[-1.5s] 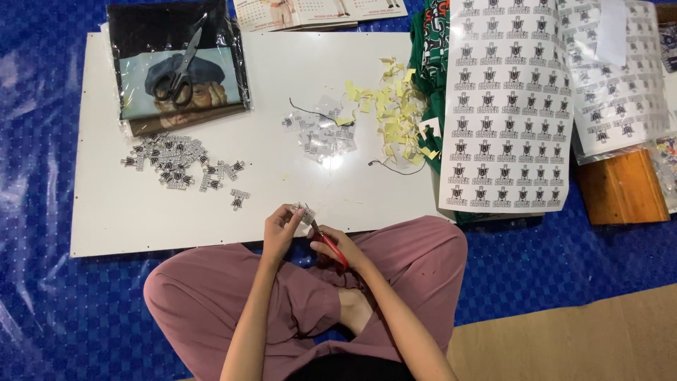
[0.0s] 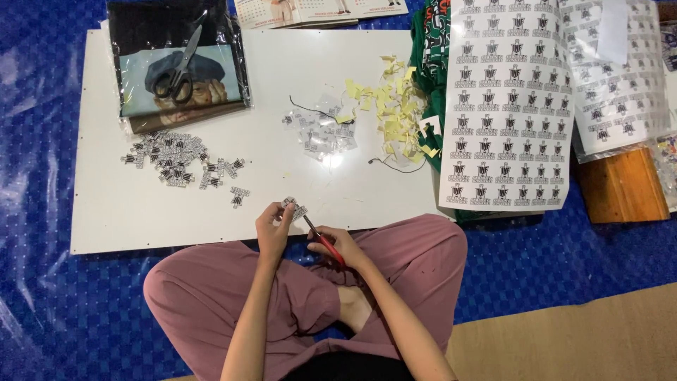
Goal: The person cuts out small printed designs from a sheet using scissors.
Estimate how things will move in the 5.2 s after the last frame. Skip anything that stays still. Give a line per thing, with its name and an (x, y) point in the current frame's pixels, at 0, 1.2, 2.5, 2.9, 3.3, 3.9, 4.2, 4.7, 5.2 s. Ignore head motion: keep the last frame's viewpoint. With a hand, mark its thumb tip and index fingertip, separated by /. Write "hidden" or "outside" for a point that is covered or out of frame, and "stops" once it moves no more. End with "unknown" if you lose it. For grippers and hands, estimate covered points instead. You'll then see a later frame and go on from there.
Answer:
red-handled scissors: (319, 236) (326, 227) (326, 235) (326, 237) (325, 236) (325, 237) (325, 238) (326, 239) (334, 225)
small printed logo cutout: (294, 208) (295, 208) (312, 221) (314, 223) (314, 221) (316, 223) (316, 223) (317, 224) (313, 216)
left hand: (293, 205)/(291, 213) (290, 205)/(292, 216) (314, 220)/(308, 230) (315, 220)/(308, 233) (319, 219)/(305, 242) (319, 221)/(303, 244) (319, 221)/(304, 246) (319, 222)/(304, 247) (312, 215)/(312, 237)
right hand: (308, 246)/(308, 236) (314, 236)/(315, 225) (320, 248)/(310, 226) (318, 251)/(311, 225) (318, 250)/(311, 225) (318, 252)/(311, 228) (317, 254)/(310, 229) (317, 254)/(312, 228) (326, 228)/(322, 219)

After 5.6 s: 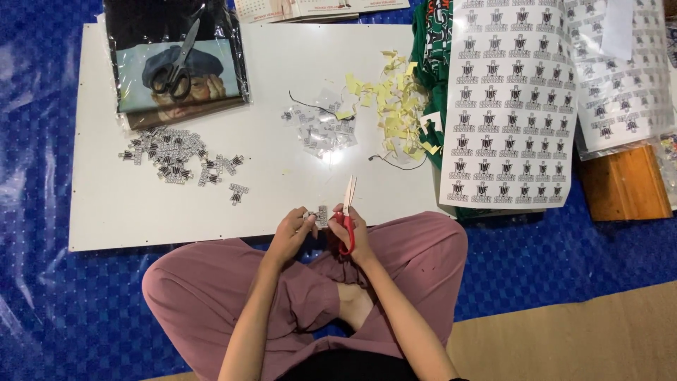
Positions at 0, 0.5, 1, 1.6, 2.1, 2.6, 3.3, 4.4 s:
red-handled scissors: (346, 215) (342, 217) (337, 214) (329, 224) (317, 232) stops
small printed logo cutout: (317, 217) (316, 218) (312, 215) (297, 204) (297, 198) (310, 207) stops
left hand: (314, 215)/(313, 238) (307, 212)/(308, 230) (306, 218)/(305, 219) (297, 211)/(294, 207) (296, 208)/(295, 218) (308, 216)/(305, 226) stops
right hand: (327, 223)/(333, 212) (325, 224)/(330, 212) (321, 219)/(327, 207) (312, 229)/(314, 214) (305, 239)/(306, 234) stops

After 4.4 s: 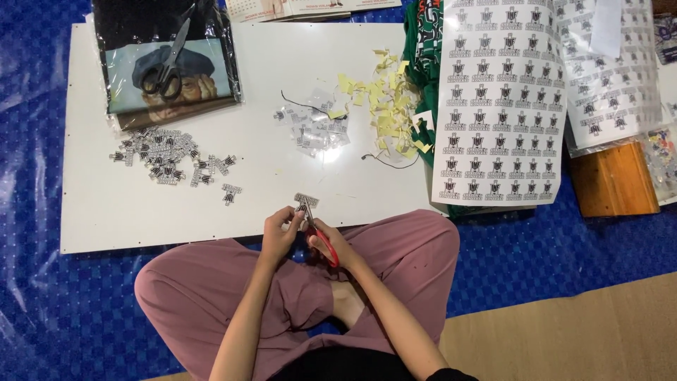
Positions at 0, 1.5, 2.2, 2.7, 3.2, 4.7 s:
right hand: (305, 237)/(302, 232) (309, 238)/(302, 228) (311, 242)/(303, 230) (312, 243)/(303, 230) stops

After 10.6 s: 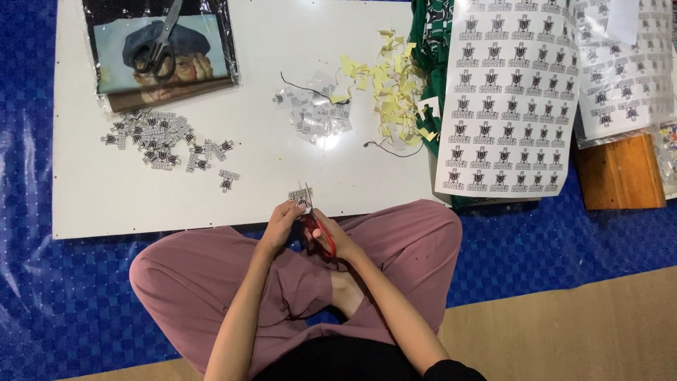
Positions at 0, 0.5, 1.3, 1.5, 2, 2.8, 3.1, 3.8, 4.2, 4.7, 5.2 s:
left hand: (302, 205)/(298, 221) (303, 202)/(302, 206) (299, 200)/(300, 212) stops
right hand: (315, 235)/(307, 227) (316, 233)/(303, 217) (316, 235)/(306, 231) (315, 236)/(308, 229) (319, 235)/(303, 226) (317, 236)/(306, 222) (320, 234)/(308, 215) (319, 236)/(307, 225) (320, 235)/(305, 223) (319, 236)/(303, 221) (316, 236)/(301, 208)

